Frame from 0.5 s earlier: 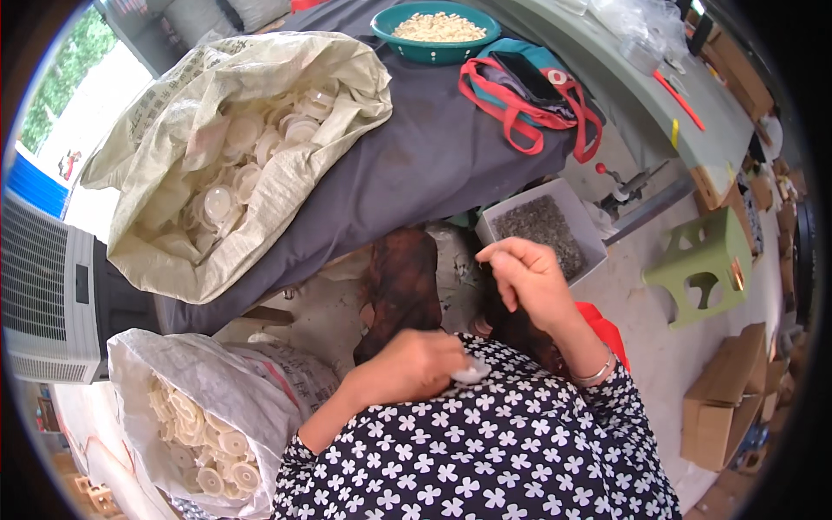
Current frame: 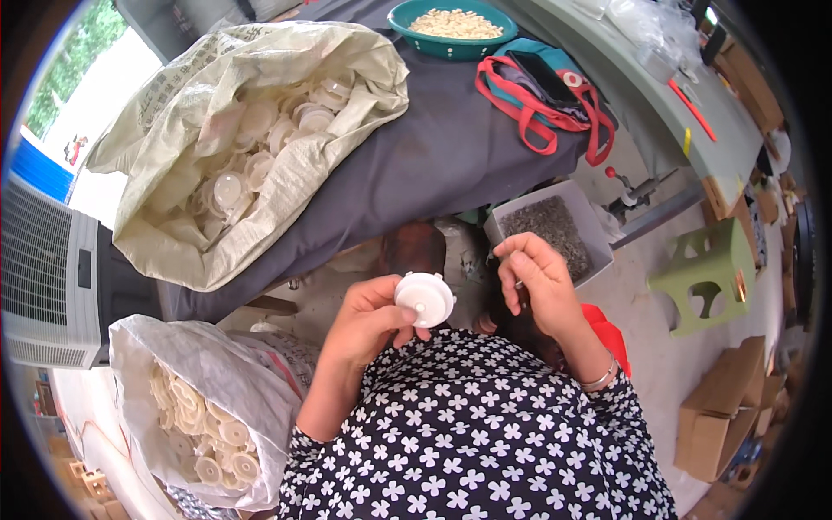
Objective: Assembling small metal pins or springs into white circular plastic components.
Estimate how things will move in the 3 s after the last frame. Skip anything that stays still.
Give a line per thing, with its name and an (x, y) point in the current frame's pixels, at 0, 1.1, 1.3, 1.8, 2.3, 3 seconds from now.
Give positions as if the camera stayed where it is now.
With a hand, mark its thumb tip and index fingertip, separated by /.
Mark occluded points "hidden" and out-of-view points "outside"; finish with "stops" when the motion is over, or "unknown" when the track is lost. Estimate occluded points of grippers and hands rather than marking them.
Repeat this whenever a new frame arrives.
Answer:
white circular plastic component: (424, 299) (437, 282) (437, 282) (435, 278) (442, 274) (443, 275)
left hand: (412, 311)/(426, 294) (431, 297)/(430, 295) (431, 296)/(429, 296) (424, 291)/(422, 290) (438, 287)/(445, 276) (439, 288)/(434, 289)
right hand: (512, 255)/(501, 256) (485, 319)/(462, 293) (486, 320)/(459, 293) (484, 310)/(456, 286) (470, 293)/(454, 264) (489, 309)/(462, 283)

